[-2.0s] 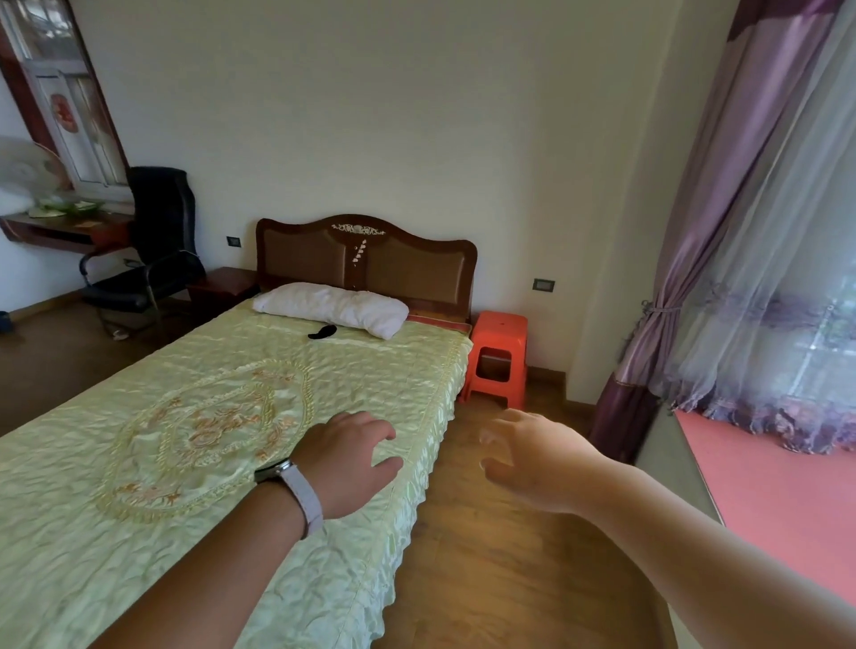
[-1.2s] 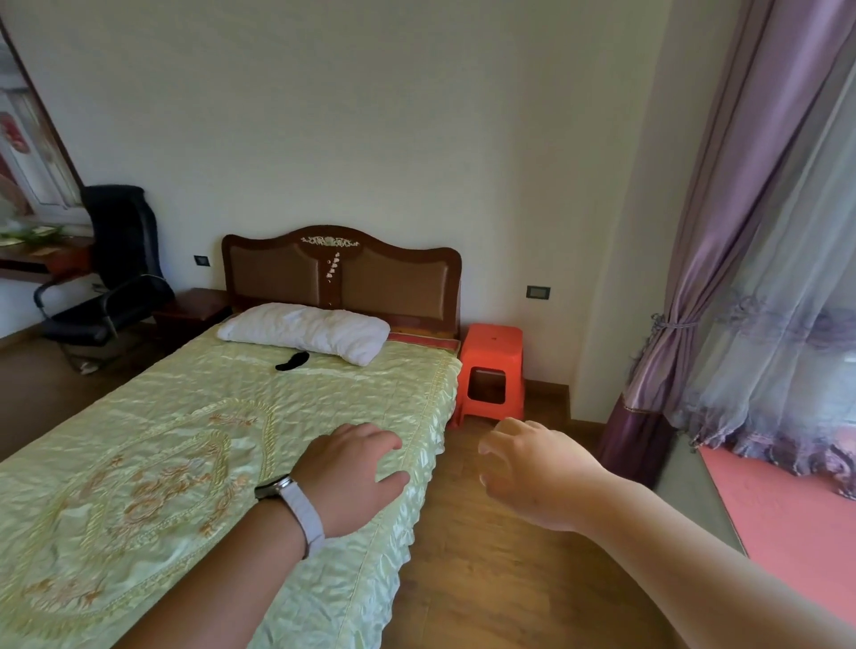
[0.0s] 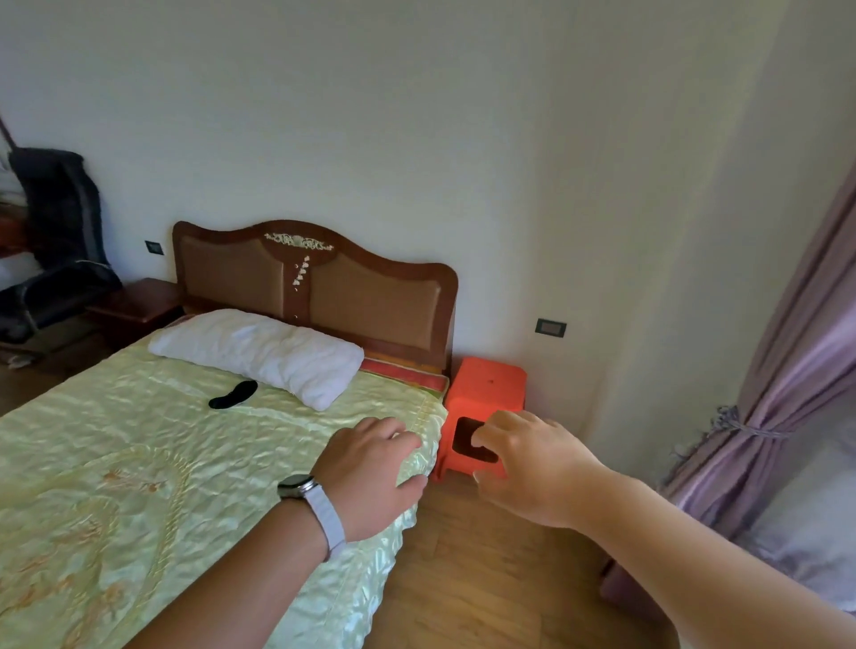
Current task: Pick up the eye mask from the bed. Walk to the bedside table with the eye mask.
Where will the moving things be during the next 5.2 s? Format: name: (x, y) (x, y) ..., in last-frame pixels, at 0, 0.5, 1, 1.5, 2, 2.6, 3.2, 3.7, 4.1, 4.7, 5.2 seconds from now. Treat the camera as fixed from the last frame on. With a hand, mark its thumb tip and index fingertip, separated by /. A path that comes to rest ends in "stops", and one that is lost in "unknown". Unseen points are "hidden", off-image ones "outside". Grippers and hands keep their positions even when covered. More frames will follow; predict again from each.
black and light blue eye mask: (235, 395) (235, 395) (235, 395) (235, 395) (235, 395) (235, 395) (235, 395) (235, 395) (234, 394) (228, 399) (222, 375)
left hand: (425, 473)/(421, 443) (382, 400)/(377, 383) (390, 329)/(380, 321) (340, 317)/(325, 312) (284, 308)/(275, 306) (246, 304)/(235, 306) (245, 357)/(246, 359) (232, 397)/(235, 399) (223, 403)/(223, 407) (223, 408)/(222, 400) (222, 376)/(219, 374)
right hand: (471, 469)/(466, 439) (410, 391)/(406, 372) (409, 322)/(401, 314) (362, 305)/(350, 300) (303, 296)/(295, 294) (259, 300)/(250, 301) (267, 337)/(264, 342) (254, 377)/(251, 380) (250, 387)/(252, 389) (242, 388)/(238, 388) (240, 354)/(224, 351)

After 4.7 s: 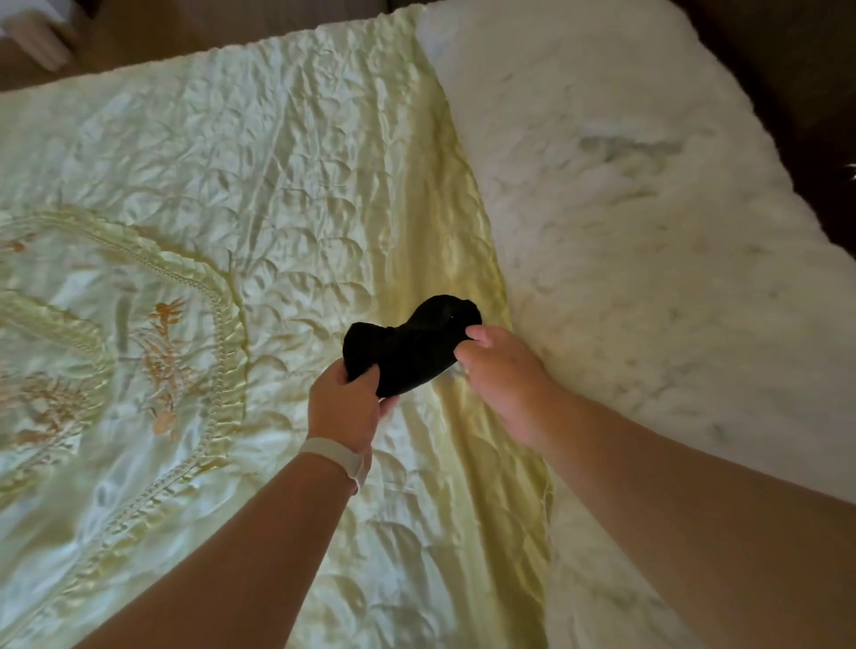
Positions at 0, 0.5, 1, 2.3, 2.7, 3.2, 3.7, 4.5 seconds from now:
black and light blue eye mask: (409, 348) (351, 364) hidden hidden hidden hidden hidden hidden
left hand: (377, 370)/(386, 352) (327, 393)/(353, 343) unknown
right hand: (461, 350)/(466, 322) (429, 411)/(373, 315) unknown

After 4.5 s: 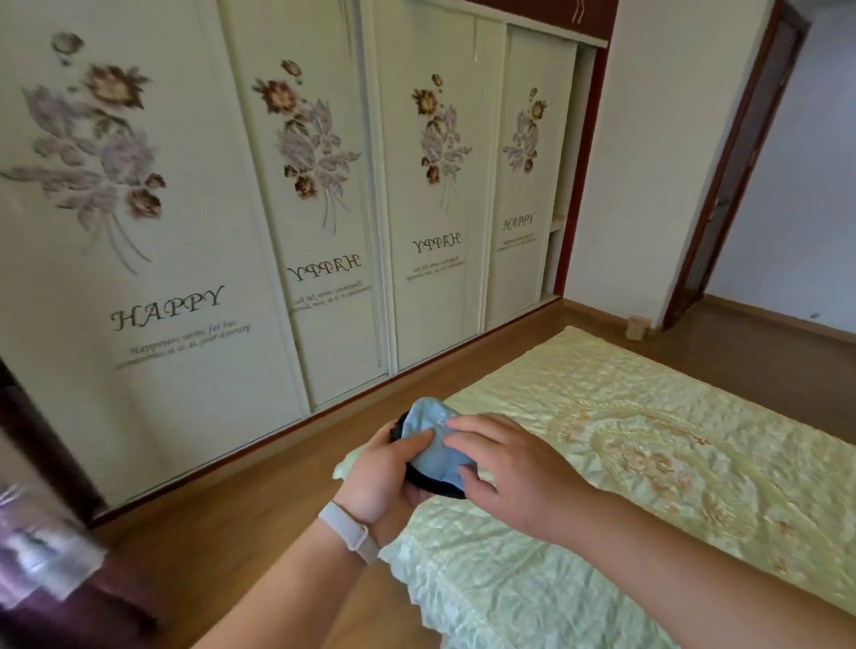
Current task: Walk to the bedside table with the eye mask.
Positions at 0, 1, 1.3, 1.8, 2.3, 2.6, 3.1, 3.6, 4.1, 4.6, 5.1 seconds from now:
black and light blue eye mask: (433, 448) (292, 335) (262, 315) (205, 276) (234, 264) (274, 242) (315, 230) (349, 219) (391, 218) (447, 210) (481, 204)
left hand: (434, 434)/(443, 426) (294, 328)/(297, 326) (264, 308)/(269, 306) (207, 271)/(216, 270) (235, 261)/(245, 260) (274, 241)/(282, 238) (315, 229)/(323, 227) (350, 217)/(357, 215) (390, 217)/(399, 216) (447, 209)/(455, 210) (481, 203)/(488, 203)
right hand: (465, 464)/(447, 437) (314, 338)/(299, 326) (286, 317)/(268, 306) (221, 281)/(209, 269) (245, 269)/(237, 260) (284, 250)/(278, 240) (319, 236)/(316, 226) (351, 224)/(351, 216) (390, 223)/(392, 215) (446, 216)/(448, 207) (479, 209)/(481, 201)

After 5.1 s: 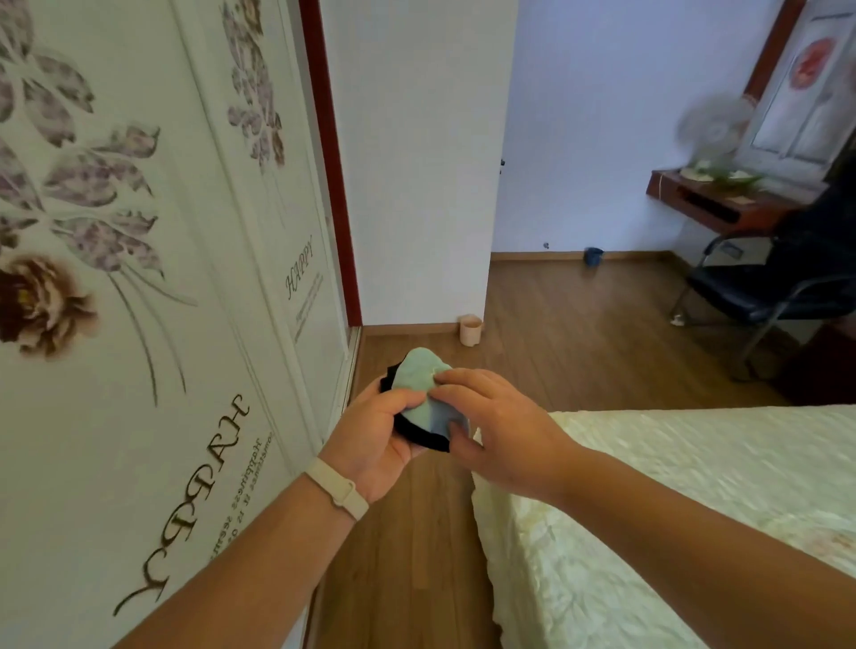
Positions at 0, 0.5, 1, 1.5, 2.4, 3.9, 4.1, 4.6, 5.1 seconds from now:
black and light blue eye mask: (423, 399) (404, 275) (448, 235) (476, 199) (488, 168) (660, 160) (673, 162) (733, 168) (809, 176)
left hand: (422, 397)/(427, 372) (406, 271)/(418, 258) (449, 232)/(455, 227) (476, 197)/(480, 194) (487, 167)/(495, 163) (659, 157)/(669, 158) (673, 159)/(683, 159) (734, 166)/(744, 167) (811, 174)/(823, 176)
right hand: (441, 431)/(426, 391) (417, 296)/(409, 270) (458, 249)/(452, 230) (483, 210)/(478, 194) (490, 175)/(490, 164) (656, 165)/(663, 156) (670, 168)/(676, 159) (729, 173)/(737, 165) (805, 181)/(814, 172)

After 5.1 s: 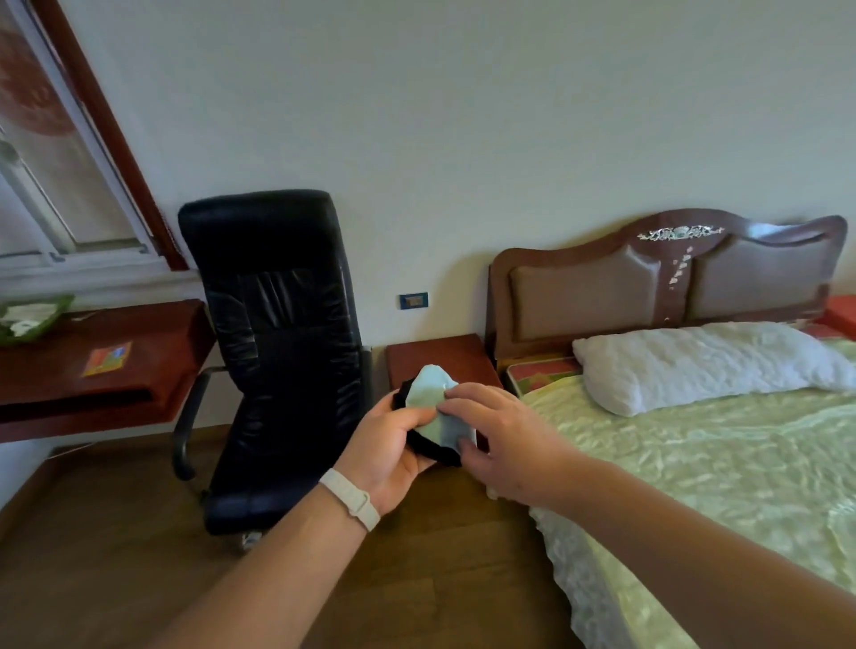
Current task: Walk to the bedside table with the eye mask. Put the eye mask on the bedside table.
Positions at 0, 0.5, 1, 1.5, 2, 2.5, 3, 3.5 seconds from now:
black and light blue eye mask: (433, 415) (416, 324) (421, 280) (448, 265) (454, 270) (463, 307) (474, 341) (474, 351)
left hand: (432, 409)/(437, 387) (415, 320)/(421, 310) (421, 280)/(428, 272) (448, 266)/(452, 259) (453, 268)/(457, 266) (463, 306)/(466, 305) (472, 341)/(475, 339) (471, 353)/(473, 351)
right hand: (456, 439)/(435, 401) (430, 337)/(416, 313) (433, 289)/(422, 271) (460, 272)/(449, 262) (466, 275)/(456, 266) (469, 311)/(465, 306) (478, 343)/(476, 341) (477, 358)/(474, 353)

